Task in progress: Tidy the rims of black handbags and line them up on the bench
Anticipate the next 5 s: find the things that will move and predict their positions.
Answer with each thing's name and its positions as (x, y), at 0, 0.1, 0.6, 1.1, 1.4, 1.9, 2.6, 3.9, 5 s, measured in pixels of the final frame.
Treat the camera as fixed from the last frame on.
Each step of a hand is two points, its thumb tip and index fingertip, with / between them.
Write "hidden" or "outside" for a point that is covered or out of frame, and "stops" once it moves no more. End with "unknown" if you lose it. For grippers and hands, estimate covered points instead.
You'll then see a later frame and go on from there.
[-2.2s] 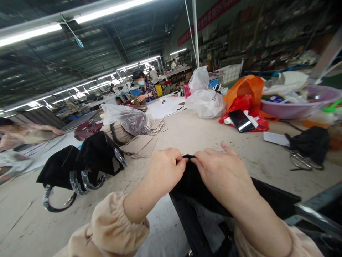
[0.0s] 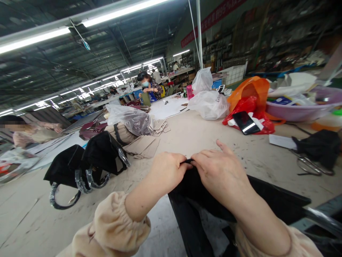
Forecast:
left hand: (190, 164)/(186, 170) (190, 164)/(186, 169) (170, 177)/(164, 159) (173, 173)/(170, 171) (180, 170)/(181, 167) (181, 167)/(180, 168) (180, 164)/(181, 168) (168, 169)/(166, 166) (174, 166)/(175, 169)
right hand: (201, 162)/(196, 167) (199, 162)/(196, 167) (196, 161)/(194, 166) (197, 162)/(195, 167) (198, 163)/(196, 168) (196, 162)/(195, 167) (196, 162)/(190, 154) (192, 161)/(191, 166) (190, 161)/(191, 164)

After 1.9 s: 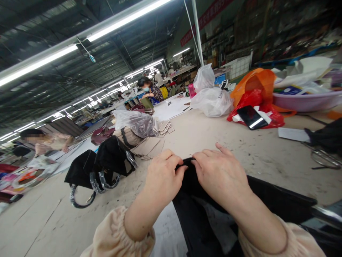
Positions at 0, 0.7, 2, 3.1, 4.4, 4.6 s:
left hand: (183, 166)/(182, 167) (182, 162)/(183, 166) (171, 168)/(169, 165) (177, 165)/(177, 167) (178, 164)/(181, 166) (177, 164)/(180, 166)
right hand: (197, 160)/(197, 165) (197, 160)/(191, 153) (194, 160)/(193, 164) stops

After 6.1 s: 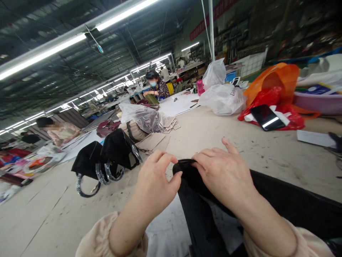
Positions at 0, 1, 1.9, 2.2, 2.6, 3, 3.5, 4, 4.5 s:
black handbag: (215, 203) (213, 200) (215, 201) (216, 199) (218, 201) (218, 202) (220, 202) stops
left hand: (176, 171)/(177, 165) (185, 164)/(189, 165) (189, 161)/(190, 166) (190, 162)/(190, 165) (192, 160)/(188, 168) (172, 148)/(176, 156) (183, 161)/(178, 172) (189, 164)/(181, 172) (193, 158)/(186, 167)
right hand: (196, 162)/(197, 165) (196, 161)/(196, 160) (199, 161)/(195, 159) (203, 158)/(200, 160) (205, 160)/(202, 162) (213, 159)/(210, 163) (213, 159)/(209, 162) (212, 158)/(209, 165) (223, 163)/(223, 166)

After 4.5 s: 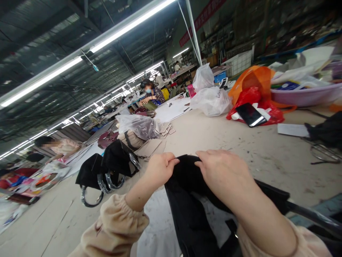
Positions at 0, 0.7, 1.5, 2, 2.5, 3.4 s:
black handbag: (201, 196) (204, 202) (204, 204) (203, 203) (203, 202) (209, 201)
left hand: (178, 160)/(172, 169) (177, 157)/(174, 165) (171, 165)/(166, 175) (172, 167)/(166, 176) (173, 166)/(169, 174) (182, 157)/(178, 167)
right hand: (200, 162)/(201, 164) (211, 165)/(212, 169) (211, 165)/(211, 170) (210, 165)/(212, 170) (209, 165)/(212, 170) (227, 169)/(232, 173)

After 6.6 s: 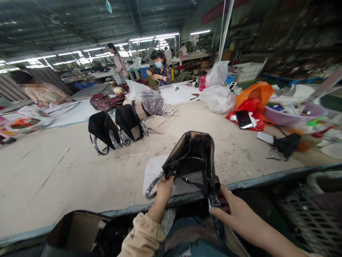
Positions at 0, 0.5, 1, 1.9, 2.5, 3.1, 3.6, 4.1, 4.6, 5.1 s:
black handbag: (192, 170) (192, 186) (193, 174) (200, 169) (201, 166) stops
left hand: (175, 172)/(174, 171) (179, 167)/(178, 168) (179, 159)/(179, 162) (180, 166)/(181, 168) (183, 149)/(182, 143) (181, 148)/(178, 144) (181, 149)/(179, 146) (180, 149)/(181, 146) stops
right hand: (215, 207)/(211, 183) (204, 247)/(194, 243) (211, 166)/(204, 157) (191, 149)/(194, 151) (194, 145)/(198, 149) (190, 149)/(182, 142) (186, 149)/(184, 151) (184, 145)/(186, 149) (186, 144)/(188, 148) (187, 149)/(181, 146)

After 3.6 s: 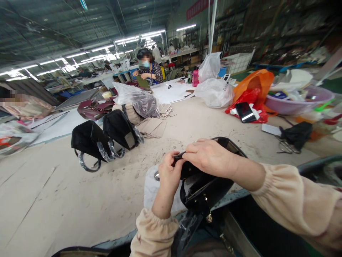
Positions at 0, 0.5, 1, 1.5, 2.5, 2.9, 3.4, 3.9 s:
right hand: (189, 159)/(188, 160) (187, 154)/(189, 159) (188, 153)/(191, 156) (190, 158)/(182, 156) (187, 159)/(182, 156) (188, 159)/(183, 157) (186, 159)/(184, 157) (190, 157)/(191, 158)

